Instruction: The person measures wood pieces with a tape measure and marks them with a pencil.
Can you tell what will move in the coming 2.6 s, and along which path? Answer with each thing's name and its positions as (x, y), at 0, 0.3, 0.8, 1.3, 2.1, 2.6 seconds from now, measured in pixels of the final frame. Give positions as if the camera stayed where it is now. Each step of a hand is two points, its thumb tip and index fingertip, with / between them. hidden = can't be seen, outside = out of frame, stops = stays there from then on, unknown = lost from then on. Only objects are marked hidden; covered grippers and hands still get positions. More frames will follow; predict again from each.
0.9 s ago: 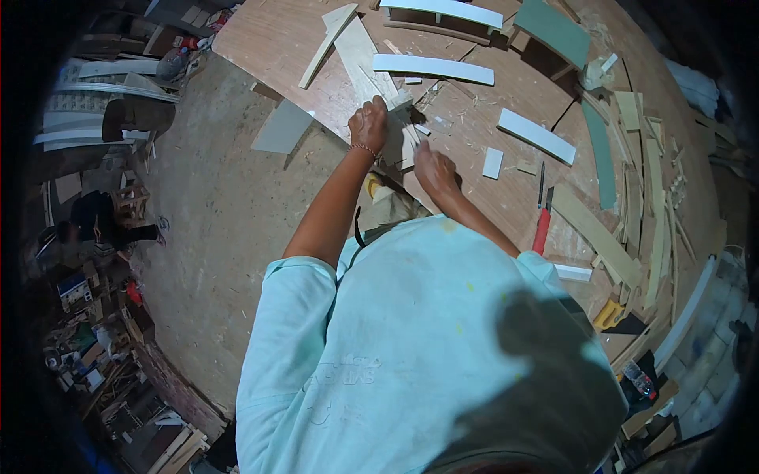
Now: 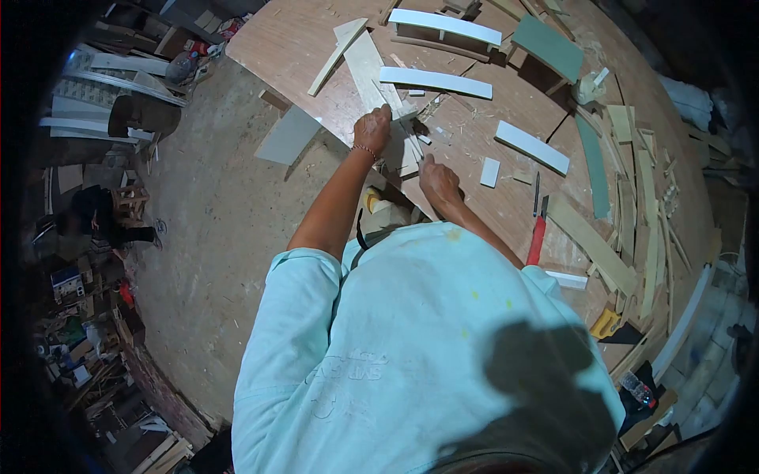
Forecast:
long thin hacksaw blade: (397, 118) (393, 110) (391, 95) (388, 82) (341, 100) (246, 234)
small flat pale wood piece: (402, 113) (400, 113) (385, 113) (383, 112) (388, 104) (388, 104)
left hand: (384, 125)/(383, 116) (382, 123)/(380, 116) (378, 126)/(369, 116) (381, 123)/(372, 113) (388, 107)/(385, 104) (391, 105)/(387, 102)
right hand: (427, 166)/(432, 168) (416, 152)/(424, 155) (417, 143)/(425, 147) (416, 141)/(426, 144) (412, 148)/(408, 154) (376, 195)/(377, 199)

